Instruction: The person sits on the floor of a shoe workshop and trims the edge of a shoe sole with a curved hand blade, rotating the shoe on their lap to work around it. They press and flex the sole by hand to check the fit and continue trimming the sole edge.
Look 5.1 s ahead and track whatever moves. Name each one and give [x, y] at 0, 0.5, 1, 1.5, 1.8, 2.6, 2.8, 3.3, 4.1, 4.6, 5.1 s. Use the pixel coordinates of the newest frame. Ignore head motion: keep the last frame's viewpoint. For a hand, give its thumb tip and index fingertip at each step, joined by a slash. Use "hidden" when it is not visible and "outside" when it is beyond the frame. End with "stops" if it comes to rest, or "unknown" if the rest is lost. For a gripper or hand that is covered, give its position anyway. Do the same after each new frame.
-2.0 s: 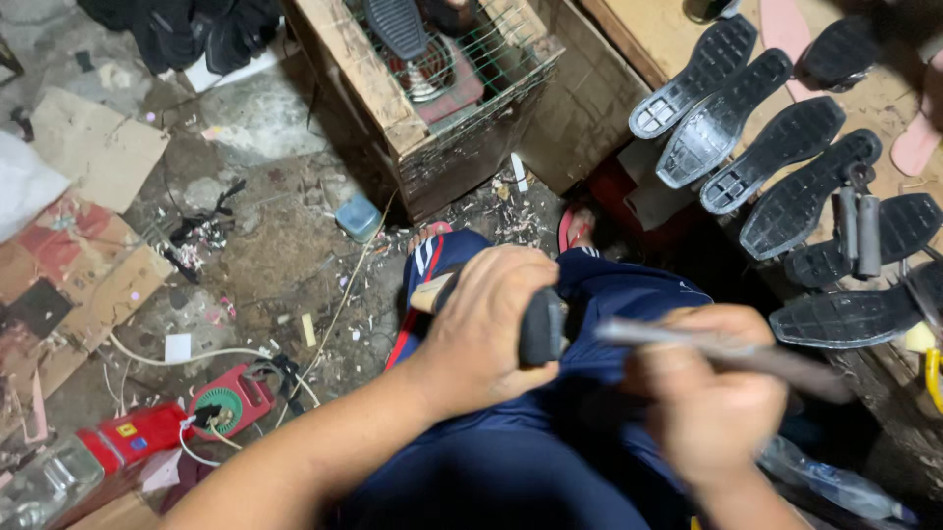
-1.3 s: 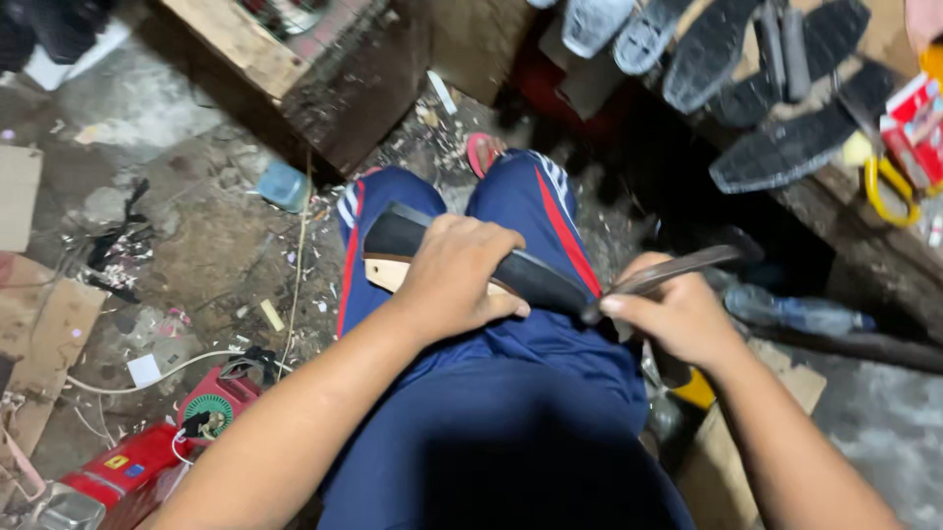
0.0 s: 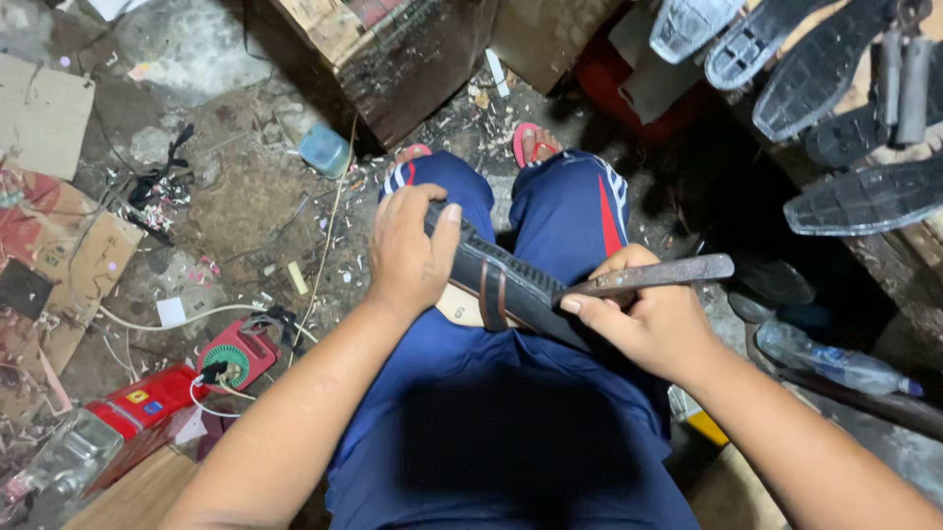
black loafer on a wooden last: [498, 286] [503, 294] [509, 295] [479, 303] [480, 299] [525, 225] [525, 235] [532, 225] [554, 219] [549, 224] [549, 226]
cobbler's hammer with curved metal head and wooden handle: [637, 280] [550, 213] [574, 209] [548, 217] [554, 232] [564, 288] [611, 254] [917, 459] outside [863, 355] [705, 244]
left hand: [454, 211]/[441, 194] [456, 219]/[442, 200] [466, 218]/[443, 208] [447, 208]/[439, 201] [445, 204]/[428, 192] [455, 223]/[442, 200] [457, 227]/[442, 206] [455, 220]/[447, 203] [526, 219]/[531, 195] [526, 229]/[543, 188] [521, 234]/[536, 194]
right hand: [575, 308]/[599, 292] [500, 278]/[532, 258] [525, 257]/[550, 246] [473, 274]/[490, 228] [462, 285]/[466, 240] [539, 338]/[534, 266] [605, 337]/[627, 295] [644, 360]/[654, 349] [764, 420]/[771, 375] [687, 335]/[704, 323] [679, 312]/[698, 310]

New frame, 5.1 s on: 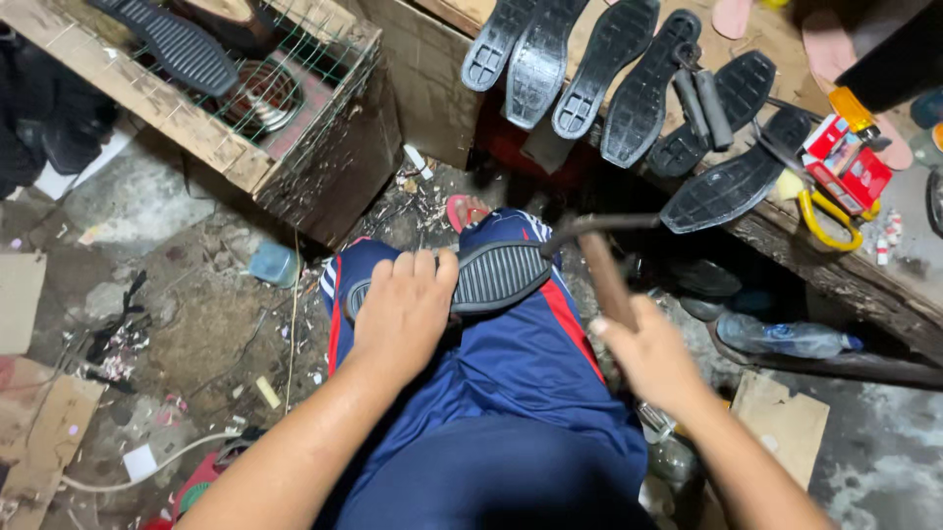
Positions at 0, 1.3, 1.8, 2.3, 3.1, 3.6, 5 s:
black loafer on a wooden last: [460, 280] [448, 275] [444, 281] [445, 286] [404, 354] [399, 346] [394, 350]
cobbler's hammer with curved metal head and wooden handle: [601, 262] [482, 309] [482, 290] [537, 273] [497, 300] [439, 253] [439, 245]
left hand: [438, 293]/[441, 256] [387, 276]/[373, 267] [410, 324]/[380, 270] [408, 325]/[384, 270] [381, 296]/[379, 265] [380, 291]/[380, 268] [377, 327]/[380, 282]
right hand: [599, 326]/[616, 320] [512, 367]/[532, 342] [522, 355]/[545, 346] [500, 365]/[510, 345] [471, 321]/[466, 310] [407, 284]/[436, 286] [407, 266]/[421, 262]

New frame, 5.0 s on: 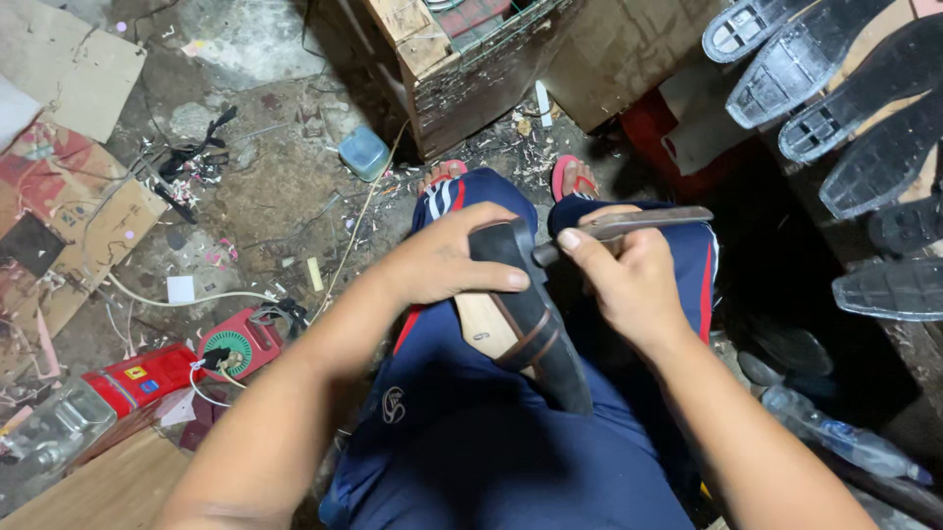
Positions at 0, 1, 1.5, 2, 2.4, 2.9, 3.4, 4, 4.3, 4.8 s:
black loafer on a wooden last: [519, 314] [525, 304] [530, 292] [524, 265] [553, 262] [516, 307] [500, 267] [497, 193] [504, 209] [499, 201]
cobbler's hammer with curved metal head and wooden handle: [619, 225] [630, 313] [666, 274] [644, 227] [745, 271] [701, 388] [646, 375] [618, 315] [631, 308] [625, 303]
left hand: [516, 285]/[524, 235] [532, 211]/[551, 237] [540, 208]/[557, 237] [544, 195]/[541, 225] [578, 323]/[587, 240] [558, 413]/[577, 325] [495, 288]/[510, 264] [500, 235]/[460, 192] [506, 251]/[468, 210] [494, 235]/[471, 202]
right hand: [575, 235]/[584, 234] [560, 292]/[590, 266] [590, 279]/[624, 252] [576, 228]/[602, 201] [653, 292]/[687, 255] [607, 387]/[643, 357] [574, 390]/[599, 363] [551, 322]/[582, 318] [563, 312]/[593, 305] [560, 287]/[586, 272]

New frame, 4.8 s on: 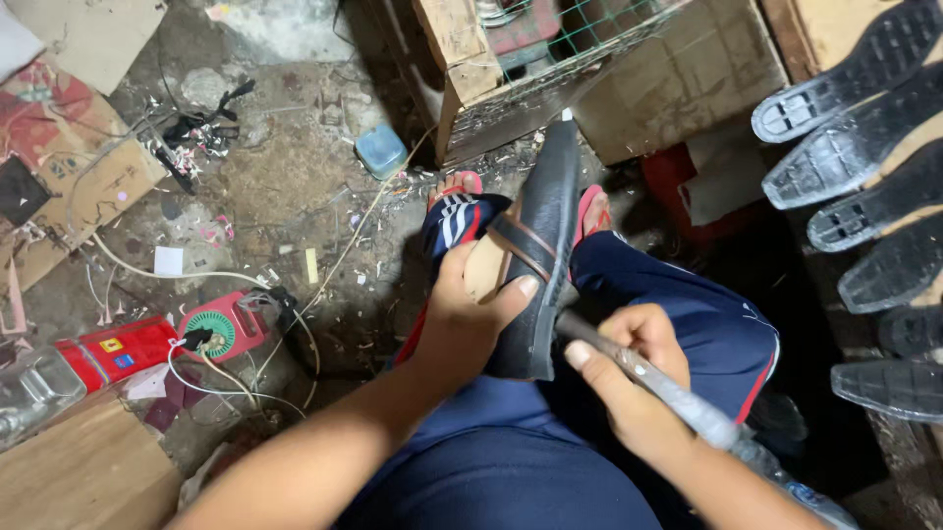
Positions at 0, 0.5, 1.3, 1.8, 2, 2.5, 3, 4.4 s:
black loafer on a wooden last: [533, 250] [523, 341] [521, 319] [530, 320] [531, 322] [526, 320] [536, 338] [545, 316]
cobbler's hammer with curved metal head and wooden handle: [645, 374] [609, 449] [593, 423] [633, 360] [627, 368] [626, 335] [655, 341] [624, 194]
left hand: [525, 286]/[503, 244] [495, 224]/[534, 220] [550, 215]/[558, 241] [544, 230]/[555, 253] [538, 217]/[556, 238] [532, 229]/[539, 224] [497, 239]/[531, 221] [537, 247]/[526, 230]
right hand: [581, 346]/[608, 334] [569, 444]/[596, 376] [544, 389]/[565, 367] [560, 354]/[595, 348] [557, 361]/[590, 354] [553, 322]/[596, 316] [604, 340]/[615, 311] [553, 220]/[577, 210]

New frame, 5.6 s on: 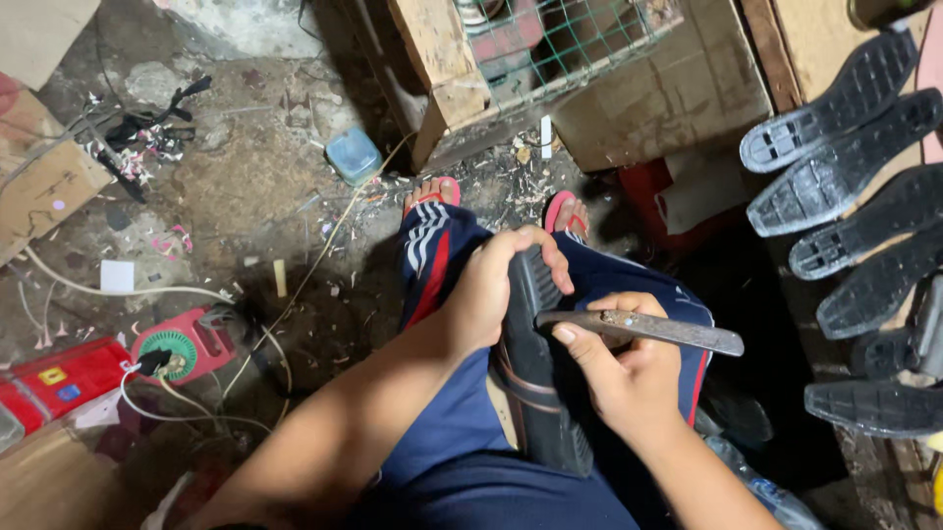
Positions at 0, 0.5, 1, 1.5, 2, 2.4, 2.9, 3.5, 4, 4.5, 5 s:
black loafer on a wooden last: [536, 361] [542, 352] [621, 408] [628, 482] [622, 437] [603, 410] [608, 433] [610, 362] [613, 362] [619, 370] [617, 403]
cobbler's hammer with curved metal head and wooden handle: [637, 325] [615, 205] [788, 418] outside [776, 493] [744, 467] [731, 420] [733, 433] [748, 434] [756, 465] outside
left hand: [525, 231]/[549, 258] [528, 226]/[558, 240] [642, 465]/[659, 362] outside/[711, 486] [627, 503]/[664, 418] [612, 480]/[650, 410] [597, 485]/[634, 396] [587, 364]/[635, 331] [580, 392]/[635, 334] [566, 391]/[653, 337] [571, 360]/[571, 286]
right hand: [563, 330]/[597, 316] [537, 251]/[561, 249] [722, 444]/[736, 398] outside [717, 497]/[730, 491] [672, 469]/[694, 468] [650, 440]/[665, 428] [678, 498]/[681, 487] [717, 486]/[718, 481] [695, 508]/[697, 503] outside

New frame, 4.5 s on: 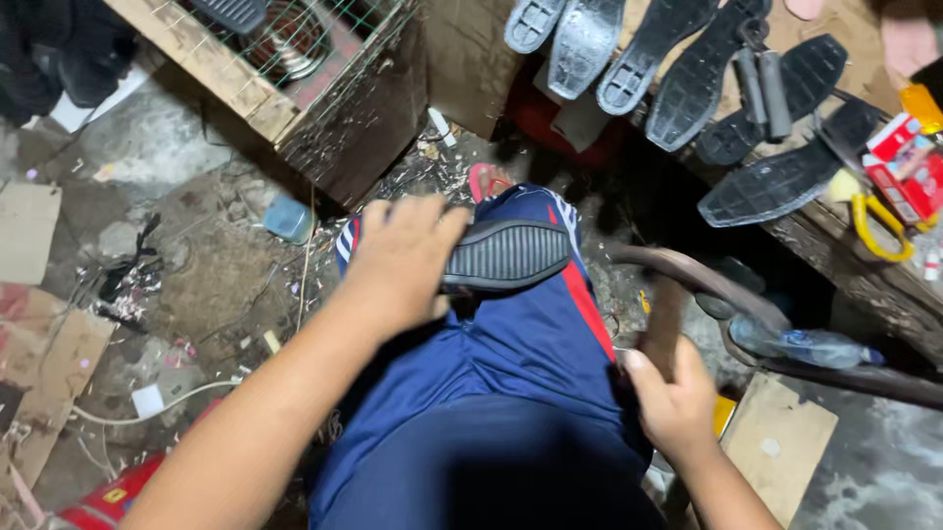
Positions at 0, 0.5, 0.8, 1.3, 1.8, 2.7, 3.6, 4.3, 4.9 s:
black loafer on a wooden last: [464, 256] [420, 267] [438, 326] [435, 326] [431, 326] [449, 309] [423, 324] [421, 320] [436, 324]
cobbler's hammer with curved metal head and wooden handle: [670, 294] [688, 358] [592, 390] [548, 365] [568, 384] [576, 319] [512, 325] [469, 300] [442, 268]
left hand: [442, 298]/[462, 212] [346, 244]/[331, 192] [424, 240]/[438, 245] [424, 244]/[432, 255] [417, 244]/[426, 256] [419, 221]/[430, 236] [406, 231]/[419, 251] [397, 220]/[417, 243] [383, 209]/[416, 245]
right hand: [633, 358]/[640, 356] [622, 369]/[641, 348] [550, 390]/[556, 350] [513, 361]/[512, 340] [527, 376]/[535, 366] [541, 326]/[548, 317] [474, 328]/[486, 319] [426, 301]/[443, 294] [405, 275]/[423, 265]

